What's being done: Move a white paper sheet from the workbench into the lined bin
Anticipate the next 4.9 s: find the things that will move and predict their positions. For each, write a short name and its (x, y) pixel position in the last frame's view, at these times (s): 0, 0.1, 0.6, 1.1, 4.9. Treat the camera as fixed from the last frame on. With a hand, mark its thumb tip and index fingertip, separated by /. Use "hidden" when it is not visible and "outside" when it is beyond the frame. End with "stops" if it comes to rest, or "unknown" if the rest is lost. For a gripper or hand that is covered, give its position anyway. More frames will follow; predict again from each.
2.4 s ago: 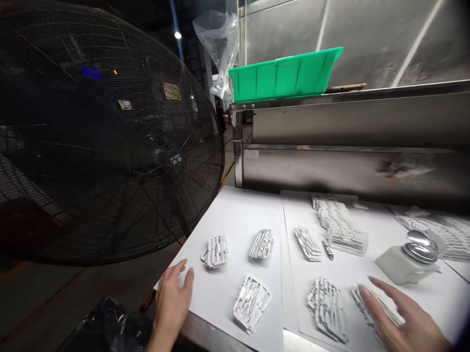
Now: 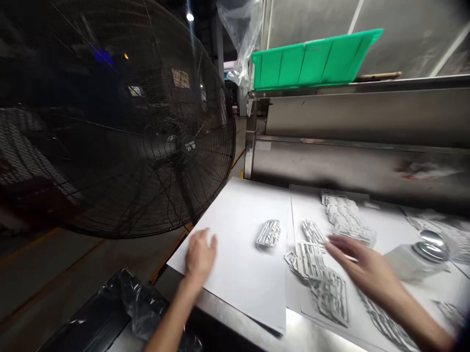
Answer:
white paper sheet: (239, 246) (242, 246) (240, 246) (233, 244) outside
left hand: (219, 239)/(216, 234) (201, 233)/(193, 232) (199, 233)/(195, 229) (197, 243)/(201, 243) outside
right hand: (311, 239)/(313, 237) (276, 228)/(285, 223) (262, 234)/(275, 219) (265, 237)/(277, 219) unknown

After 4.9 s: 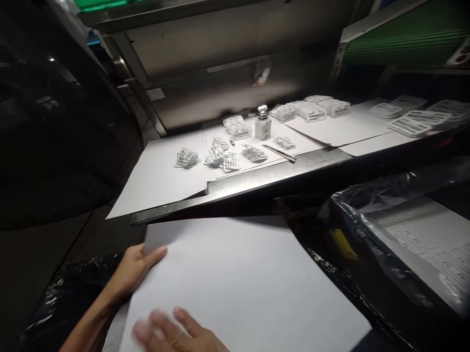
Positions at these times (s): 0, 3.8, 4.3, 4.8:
white paper sheet: (246, 288) outside outside outside
left hand: (170, 249)/(166, 252) (149, 281)/(131, 281) (150, 280)/(136, 281) (147, 275)/(136, 276)
right hand: outside/(160, 327) (160, 267)/(154, 264) (156, 252)/(146, 241) (138, 253)/(131, 243)

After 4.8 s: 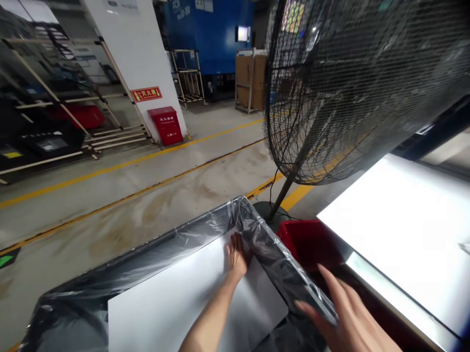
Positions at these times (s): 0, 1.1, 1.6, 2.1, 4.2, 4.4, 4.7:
white paper sheet: (197, 303) (203, 305) (207, 310) (205, 307) (191, 297) (207, 277) hidden
left hand: (249, 249)/(244, 237) (252, 250)/(246, 237) (177, 279)/(170, 272) (200, 307)/(194, 287) (267, 322)/(270, 292) (268, 320)/(275, 295) unknown
right hand: (318, 296)/(316, 268) (306, 260)/(313, 271) unknown

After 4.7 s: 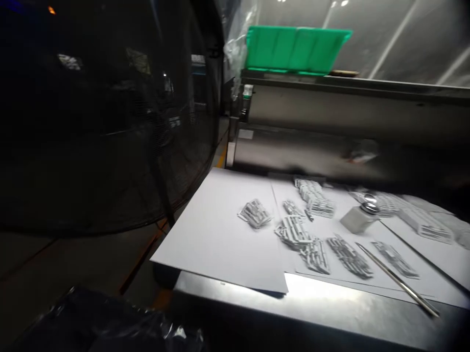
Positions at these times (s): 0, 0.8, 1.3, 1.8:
stack of white plastic frames: (350, 257) (340, 261) (330, 261) (327, 260)
long thin metal tool: (398, 280) (380, 265) (381, 270) (427, 257)

